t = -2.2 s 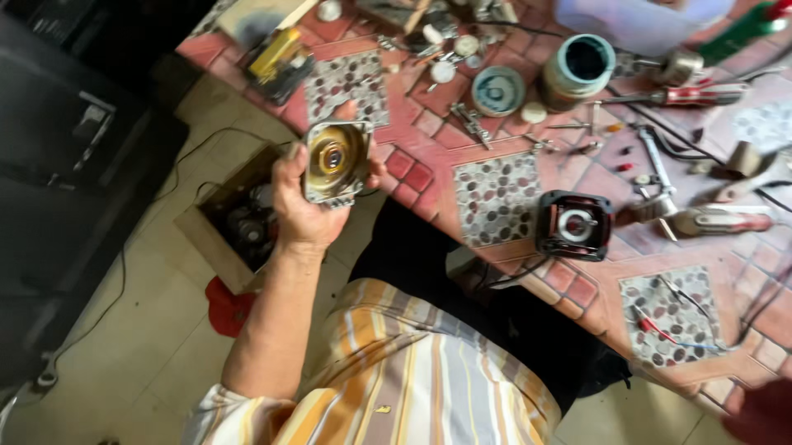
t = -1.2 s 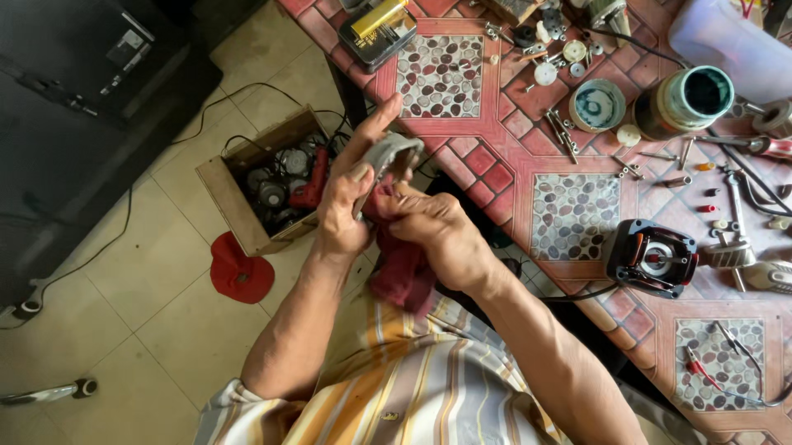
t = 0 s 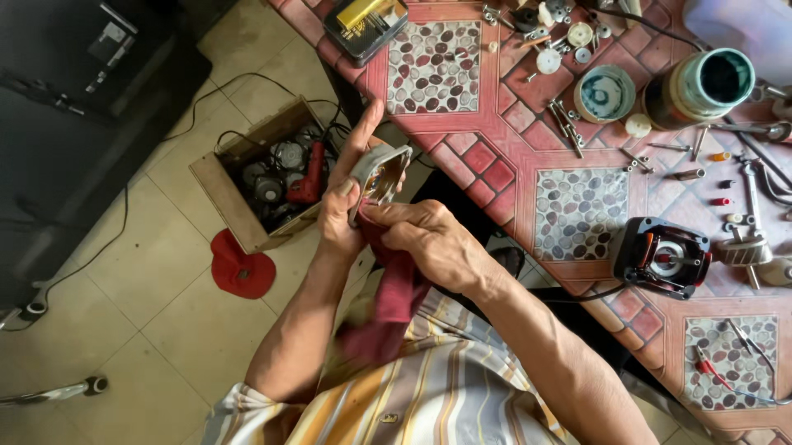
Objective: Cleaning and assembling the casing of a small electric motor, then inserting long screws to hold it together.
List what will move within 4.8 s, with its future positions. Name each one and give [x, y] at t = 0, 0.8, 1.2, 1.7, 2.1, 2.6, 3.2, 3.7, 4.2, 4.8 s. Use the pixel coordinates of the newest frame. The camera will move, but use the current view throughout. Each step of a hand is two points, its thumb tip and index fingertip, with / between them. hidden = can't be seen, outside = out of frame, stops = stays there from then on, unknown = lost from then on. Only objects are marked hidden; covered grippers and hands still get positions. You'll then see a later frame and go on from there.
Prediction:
silver motor end cover: [380, 180] [370, 173] [388, 170] [409, 171] [415, 175] [400, 183] [412, 194] [409, 188] [397, 195] [376, 184]
dark red rag: [389, 290] [436, 181] [416, 286] [397, 206] [415, 283] [455, 176] [406, 222] [386, 219] [453, 268] [400, 289]
left hand: [357, 192]/[376, 102] [341, 181]/[368, 76] [356, 173]/[398, 71] [381, 182]/[412, 85] [387, 191]/[424, 135] [351, 163]/[376, 156] [378, 182]/[440, 146] [382, 162]/[440, 152] [362, 177]/[427, 146] [331, 166]/[399, 133]
right hand: [389, 234]/[360, 220] [443, 205]/[428, 190] [439, 223]/[406, 214] [399, 230]/[383, 222] [442, 205]/[426, 170] [451, 211]/[440, 183] [416, 266]/[387, 225] [408, 265]/[373, 235] [462, 283]/[443, 291] [415, 267]/[385, 246]

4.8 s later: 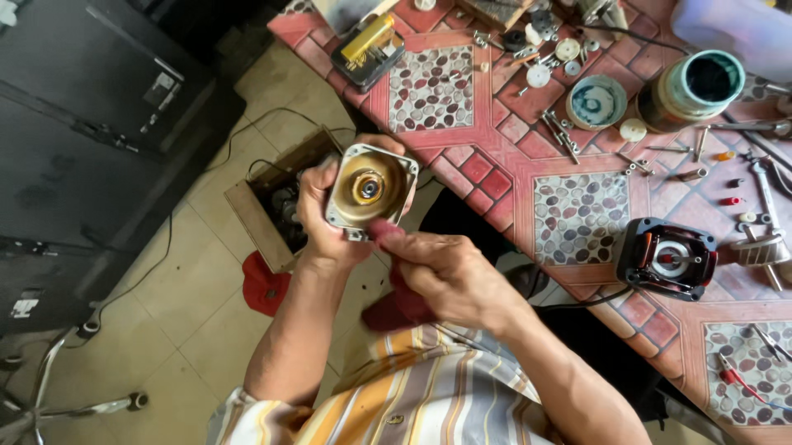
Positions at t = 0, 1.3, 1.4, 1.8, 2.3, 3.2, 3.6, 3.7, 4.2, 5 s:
silver motor end cover: [370, 190] [407, 196] [420, 194] [515, 199] [598, 187] [635, 209] [649, 215] [653, 213] [649, 332] [585, 200]
dark red rag: [396, 287] outside outside outside hidden hidden hidden hidden hidden hidden
left hand: [328, 175]/[391, 145] [379, 168]/[444, 163] [396, 172]/[453, 161] [505, 173]/[544, 171] [604, 165]/[622, 155] [634, 164]/[661, 199] [646, 179]/[665, 196] [652, 185]/[665, 188] [658, 387]/[640, 282] [596, 239]/[588, 173]

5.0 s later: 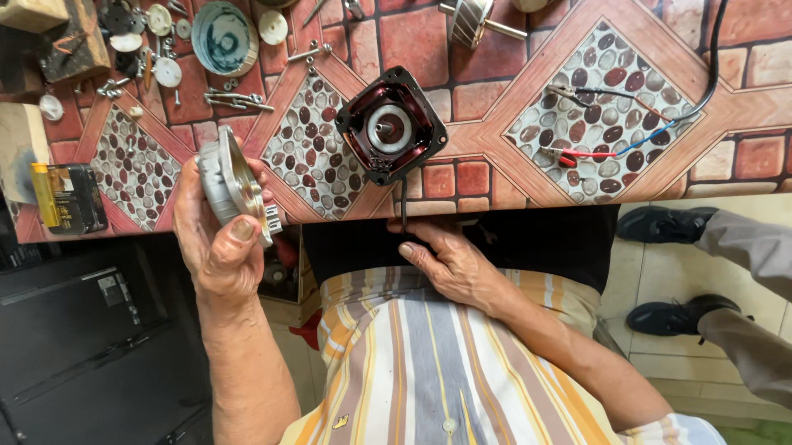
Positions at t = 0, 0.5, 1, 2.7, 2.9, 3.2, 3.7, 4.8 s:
silver motor end cover: [235, 188] [260, 176] [364, 125] [246, 111] stops
black motor body with cord: [390, 127] [392, 125] [418, 122] [399, 120] [396, 126] [398, 123] [395, 120] [399, 128]
paintbrush with orange-tipped handle: hidden hidden hidden hidden hidden [592, 139] [505, 203] outside
left hand: [258, 223]/[232, 148] [280, 212]/[259, 157] [418, 131]/[324, 105] [426, 175]/[345, 64] [432, 179]/[339, 48] [433, 187]/[332, 44] [435, 188]/[315, 44] [418, 177]/[294, 51]
right hand: [400, 243]/[390, 222] [473, 235]/[473, 201] [470, 239]/[475, 199] unknown

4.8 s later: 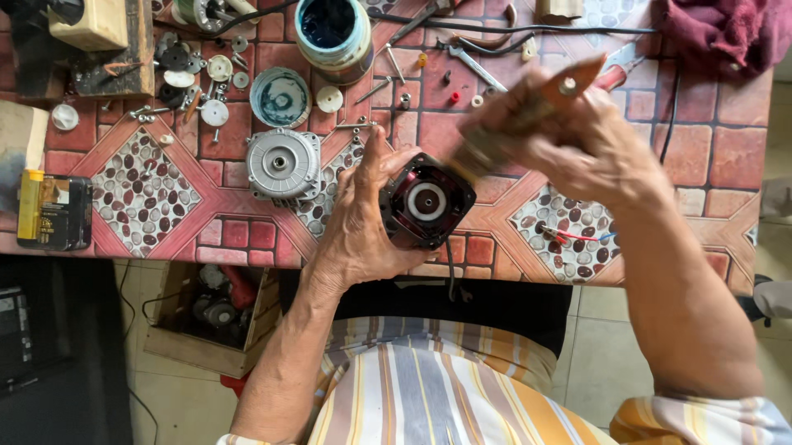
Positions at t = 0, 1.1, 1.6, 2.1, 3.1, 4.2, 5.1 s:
silver motor end cover: [282, 163] [282, 163] [282, 163] [282, 163] [282, 163] [289, 155] [276, 181]
paintbrush with orange-tipped handle: [517, 124] [504, 324] [566, 292] [621, 145] hidden [618, 153] [618, 153]
left hand: [438, 246]/[370, 134] [449, 251]/[370, 135] [447, 249]/[370, 135] [336, 199]/[294, 116] [442, 238]/[421, 133] [333, 186]/[270, 102] [291, 227]/[275, 135]
right hand: [500, 143]/[492, 127] [502, 325]/[521, 306] [569, 290]/[593, 285] [638, 169]/[609, 133] [651, 173]/[634, 142] [595, 198]/[595, 158] [426, 250]/[474, 173]

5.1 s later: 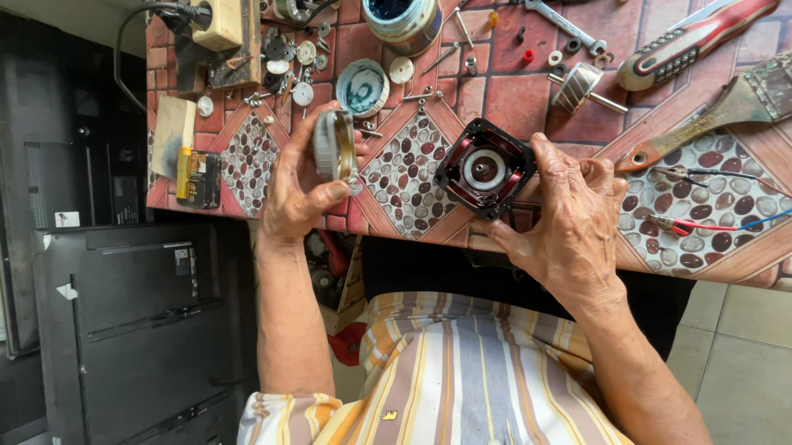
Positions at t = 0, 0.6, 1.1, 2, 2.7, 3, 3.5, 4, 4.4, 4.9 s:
silver motor end cover: [335, 151] [382, 167] [481, 174] [491, 171] [494, 168] [493, 171] [484, 171] [482, 179] [473, 171] [484, 164]
black motor body with cord: [484, 169] [483, 171] [516, 158] [496, 184] [494, 185] [492, 186] [486, 184] [481, 190] [475, 183] [487, 178]
left hand: [343, 191]/[335, 109] [383, 226]/[387, 118] [492, 230]/[489, 113] [509, 230]/[500, 111] [521, 225]/[503, 111] [519, 219]/[502, 112] [479, 189]/[466, 100] [439, 162]/[442, 167] [440, 161]/[444, 169] [447, 152]/[453, 160]
right hand: [484, 224]/[537, 139] [490, 229]/[538, 141] [493, 230]/[537, 144] [481, 228]/[538, 144] [481, 224]/[541, 142] [485, 221]/[543, 142] [535, 168]/[528, 163] [532, 164]/[520, 165] [526, 178]/[455, 149] [563, 203]/[473, 169]

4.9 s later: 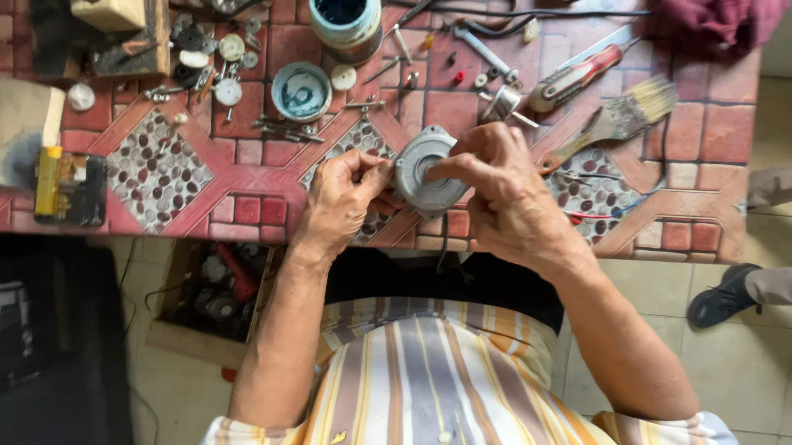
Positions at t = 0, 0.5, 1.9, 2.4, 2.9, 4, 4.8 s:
silver motor end cover: [429, 172] [428, 179] [428, 179] [428, 179] [428, 179] [447, 159] [437, 141]
dark red rag: [715, 27] outside [666, 14] [677, 31] [691, 52] stops
black motor body with cord: [431, 184] [428, 191] [428, 191] [428, 191] [428, 191] [443, 180] [431, 163]
long metal screw: hidden hidden [280, 144] [270, 151] [378, 245] hidden [520, 167]
left hand: [390, 161]/[393, 169] [383, 170]/[383, 181] [315, 192]/[308, 165] [270, 148]/[265, 147] [365, 254]/[367, 246] [459, 218]/[468, 148] [433, 199]/[440, 145]
right hand: [500, 202]/[427, 175] [659, 22]/[682, 14] [696, 22]/outside unknown

